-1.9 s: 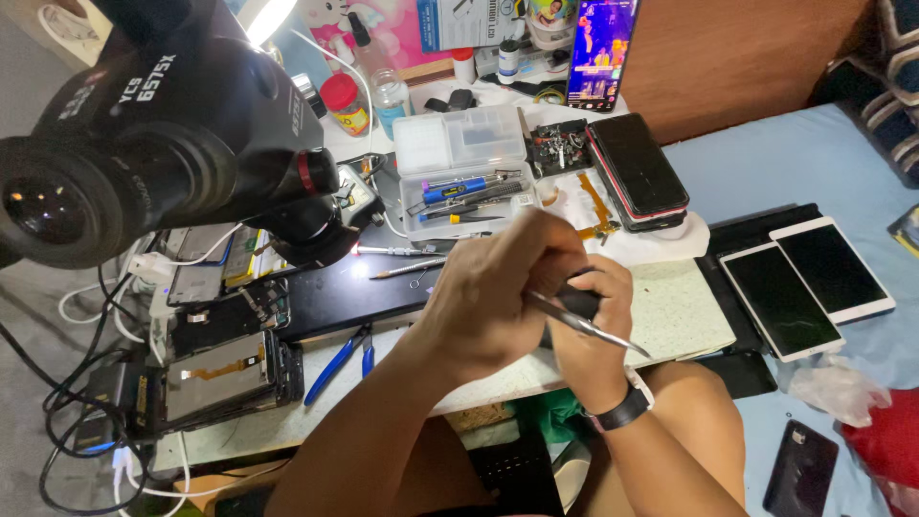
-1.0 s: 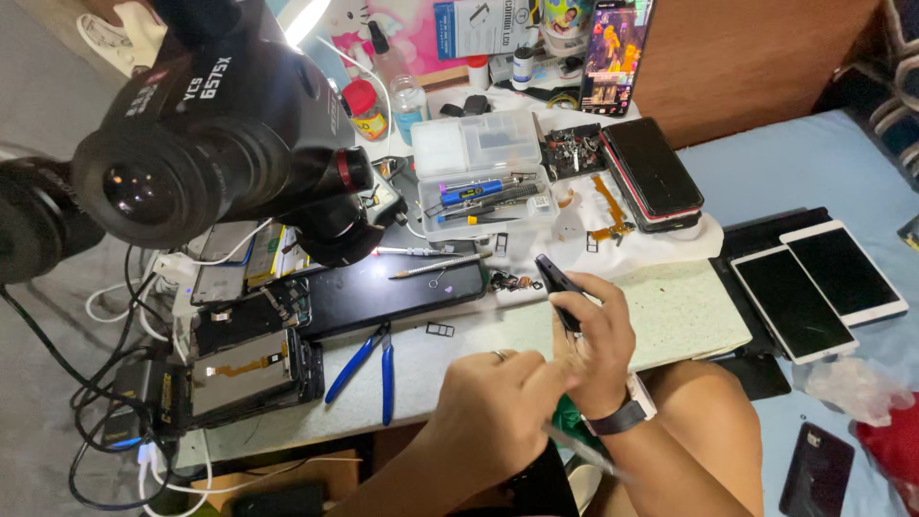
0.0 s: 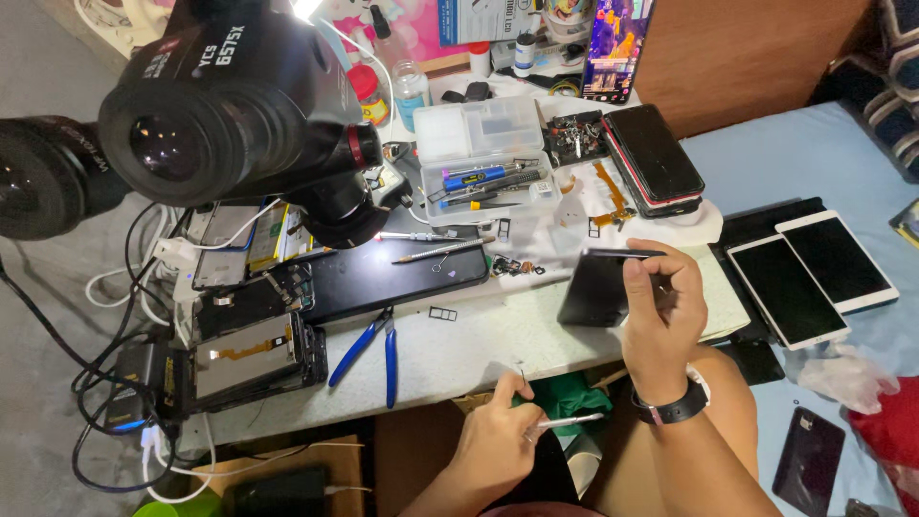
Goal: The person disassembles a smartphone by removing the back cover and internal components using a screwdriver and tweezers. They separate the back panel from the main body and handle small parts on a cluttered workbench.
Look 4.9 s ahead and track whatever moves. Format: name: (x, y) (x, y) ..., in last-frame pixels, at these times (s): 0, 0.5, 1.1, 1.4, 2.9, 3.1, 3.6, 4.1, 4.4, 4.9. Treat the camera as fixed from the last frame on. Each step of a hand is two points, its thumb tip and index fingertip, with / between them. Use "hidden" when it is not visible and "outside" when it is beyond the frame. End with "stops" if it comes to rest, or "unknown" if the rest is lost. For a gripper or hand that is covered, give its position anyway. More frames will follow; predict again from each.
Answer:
dark smartphone with loose back cover: (603, 287) (597, 294) (596, 298) (597, 299) (549, 286) (553, 290) (559, 291) stops
slim metal pry tool: (564, 422) (561, 411) (569, 428) (570, 427) (438, 322) (448, 314) (458, 294) (485, 287) (480, 275) (481, 290)
left hand: (541, 425)/(537, 424) (541, 423)/(538, 416) (540, 428)/(554, 423) (555, 434)/(541, 432) (476, 306)/(487, 306) (501, 299)/(499, 279) (516, 291)/(491, 273) (536, 291)/(521, 284) (536, 285)/(522, 282) (529, 292)/(515, 288)
right hand: (633, 267)/(641, 271) (618, 263)/(623, 262) (555, 287)/(616, 273) (561, 283)/(606, 269) (516, 275)/(543, 269) (525, 272)/(553, 269) (539, 296)/(560, 272) (546, 298)/(563, 279) (544, 298)/(563, 282) (545, 306)/(561, 290)

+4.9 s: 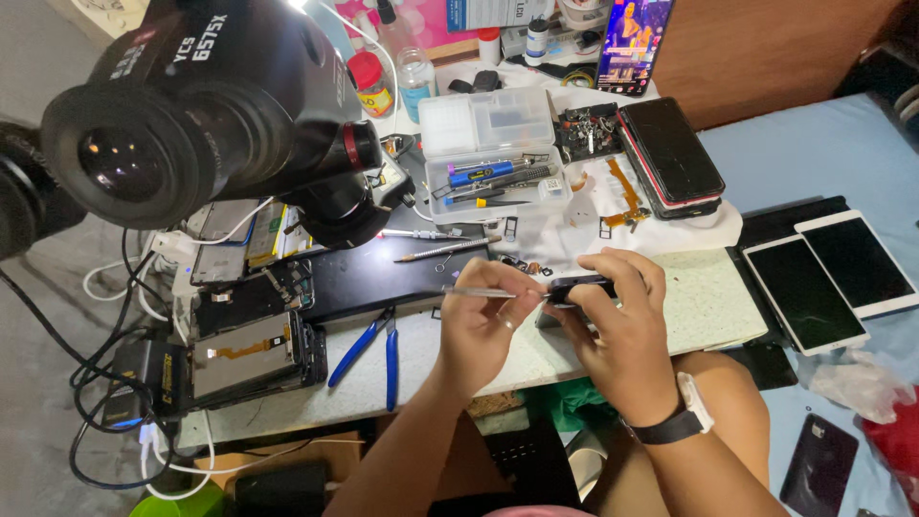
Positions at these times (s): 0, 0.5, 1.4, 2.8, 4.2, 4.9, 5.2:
dark smartphone with loose back cover: (572, 299) (570, 299) (584, 305) (593, 289) (575, 298) stops
slim metal pry tool: (485, 292) (471, 300) (533, 349) (550, 354) (506, 342) (517, 398) (505, 352)
left hand: (535, 295)/(521, 291) (525, 303)/(511, 298) (558, 329)/(561, 312) (543, 312)/(553, 296) (504, 310)/(515, 304) (512, 393)/(517, 385) (524, 347)/(535, 313)
right hand: (552, 310)/(569, 295) (560, 317)/(572, 301) (610, 348)/(591, 320) (663, 100)/(670, 90) (552, 318)/(601, 307) (564, 314)/(585, 298) (582, 318)/(586, 299)

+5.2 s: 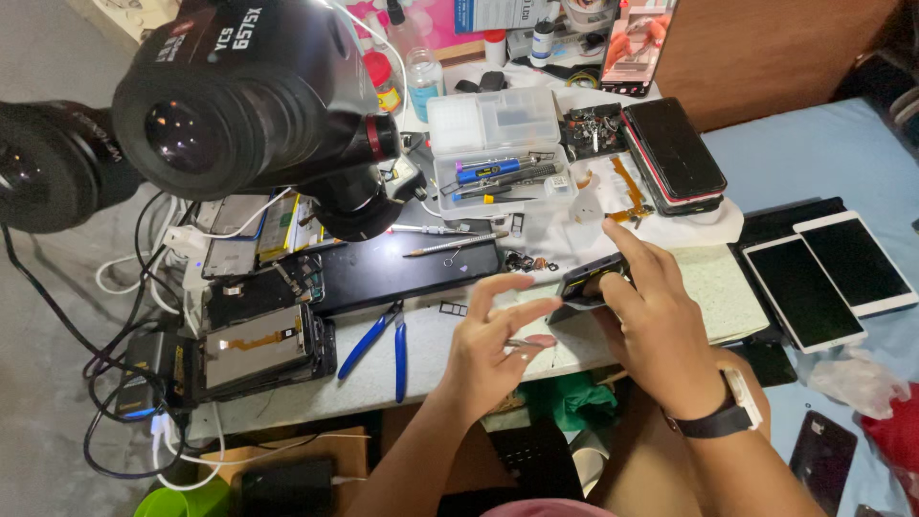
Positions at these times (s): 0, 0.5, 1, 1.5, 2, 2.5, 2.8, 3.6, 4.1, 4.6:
dark smartphone with loose back cover: (589, 287) (607, 274) (603, 274) (607, 277) (610, 283) (600, 282) (600, 284) (593, 282) (596, 308) (604, 329)
slim metal pry tool: (523, 345) (561, 334) (561, 343) (563, 345) (554, 338) (568, 337) (571, 336) (566, 336) (566, 349) (553, 352)
left hand: (540, 340)/(553, 306) (567, 307)/(574, 294) (567, 301)/(568, 295) (572, 299)/(568, 296) (572, 313)/(581, 295) (556, 320)/(566, 300) (569, 311)/(565, 300) (560, 318)/(561, 311) (544, 326)/(556, 313) (544, 336)/(557, 325)
right hand: (598, 311)/(603, 292) (691, 143)/(688, 120) (683, 76)/(643, 58) (685, 146)/(691, 133) (614, 320)/(616, 285) (603, 313)/(595, 297) (596, 314)/(597, 305) (596, 316)/(591, 308) (601, 332)/(587, 314) (596, 342)/(586, 326)

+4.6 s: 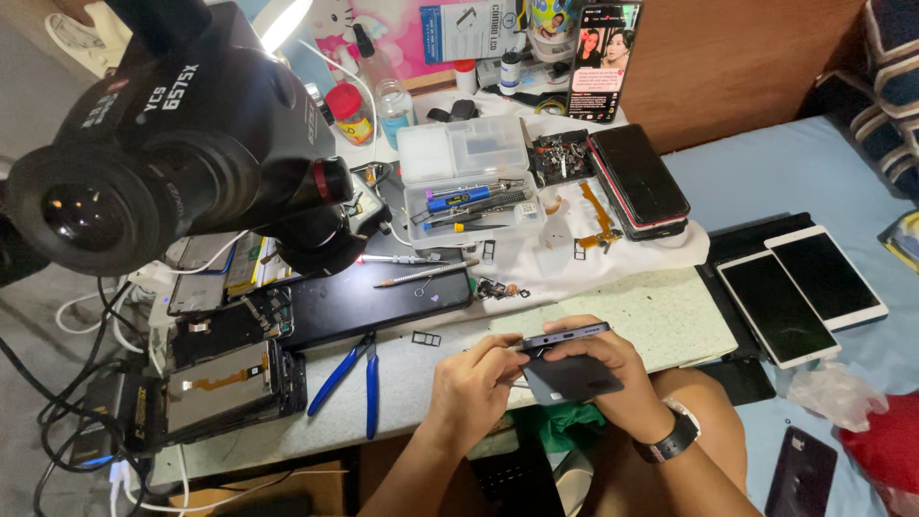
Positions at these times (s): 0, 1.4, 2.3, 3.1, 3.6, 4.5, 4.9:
dark smartphone with loose back cover: (567, 359) (558, 335) (546, 289) (546, 285) (540, 290) (540, 296) (544, 300)
slim metal pry tool: (517, 385) (442, 402) (502, 408) (501, 310) (507, 317) (504, 326) (510, 328)
left hand: (508, 369)/(520, 357) (465, 354)/(460, 344) (510, 416)/(489, 415) (513, 327)/(507, 308) (517, 325)/(508, 315) (520, 327)/(514, 319) (521, 333)/(513, 327)
right hand: (562, 372)/(550, 356) (568, 360)/(551, 342) (553, 318)/(553, 307) (552, 317)/(551, 301) (572, 324)/(555, 299) (664, 40)/outside (601, 283)/(585, 253)

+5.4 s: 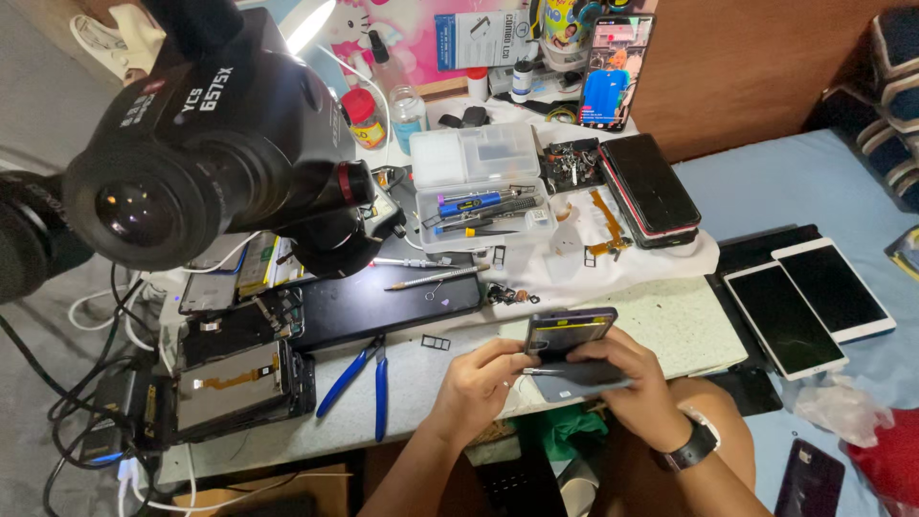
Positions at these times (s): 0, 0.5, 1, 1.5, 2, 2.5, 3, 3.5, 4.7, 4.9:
dark smartphone with loose back cover: (572, 350) (573, 359) (581, 377) (585, 379) (585, 376) (585, 376) (582, 373) (586, 357) (580, 347) (582, 344)
slim metal pry tool: (534, 372) (533, 381) (510, 378) (516, 356) (489, 346) (496, 345) (455, 383) (477, 416) (469, 427) (515, 378)
left hand: (515, 373)/(530, 360) (506, 372)/(512, 366) (518, 381)/(514, 374) (529, 377)/(523, 375) (503, 379)/(495, 377) (515, 366)/(511, 370) (468, 403)/(456, 404) (487, 437)/(490, 436) (485, 446)/(476, 427) (535, 401)/(513, 383)

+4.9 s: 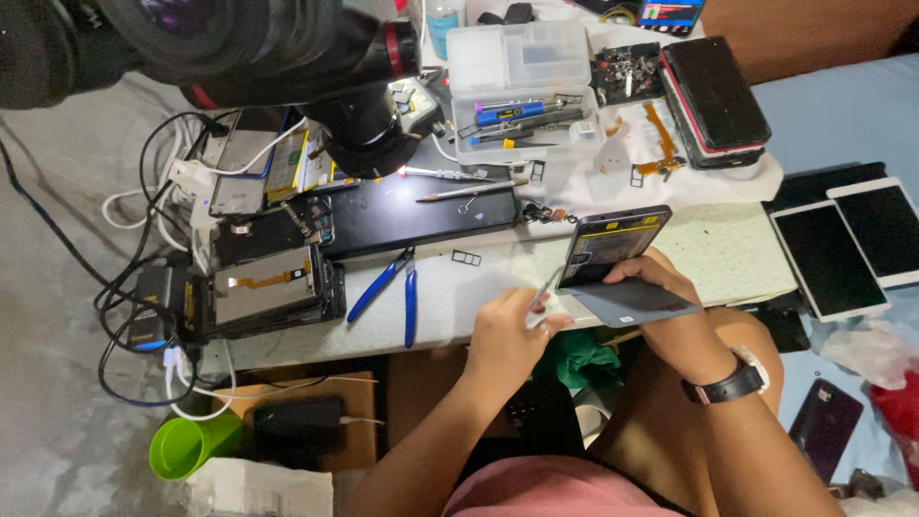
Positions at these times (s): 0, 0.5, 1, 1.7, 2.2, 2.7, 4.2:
dark smartphone with loose back cover: (619, 266) (616, 262) (616, 260) (593, 233) (593, 224) (594, 224) (597, 259)
slim metal pry tool: (546, 294) (545, 274) (490, 286) (524, 318) (555, 321) (525, 312) hidden
left hand: (564, 318)/(543, 299) (552, 297)/(543, 292) (503, 313)/(495, 315) (561, 331)/(542, 333) (575, 343)/(553, 337) (560, 321)/(547, 318) (556, 297)/(581, 275)
right hand: (624, 295)/(613, 280) (621, 294)/(616, 280) (627, 291)/(616, 278) (612, 276)/(611, 259) (608, 263)/(613, 247) (609, 264)/(609, 241) outside

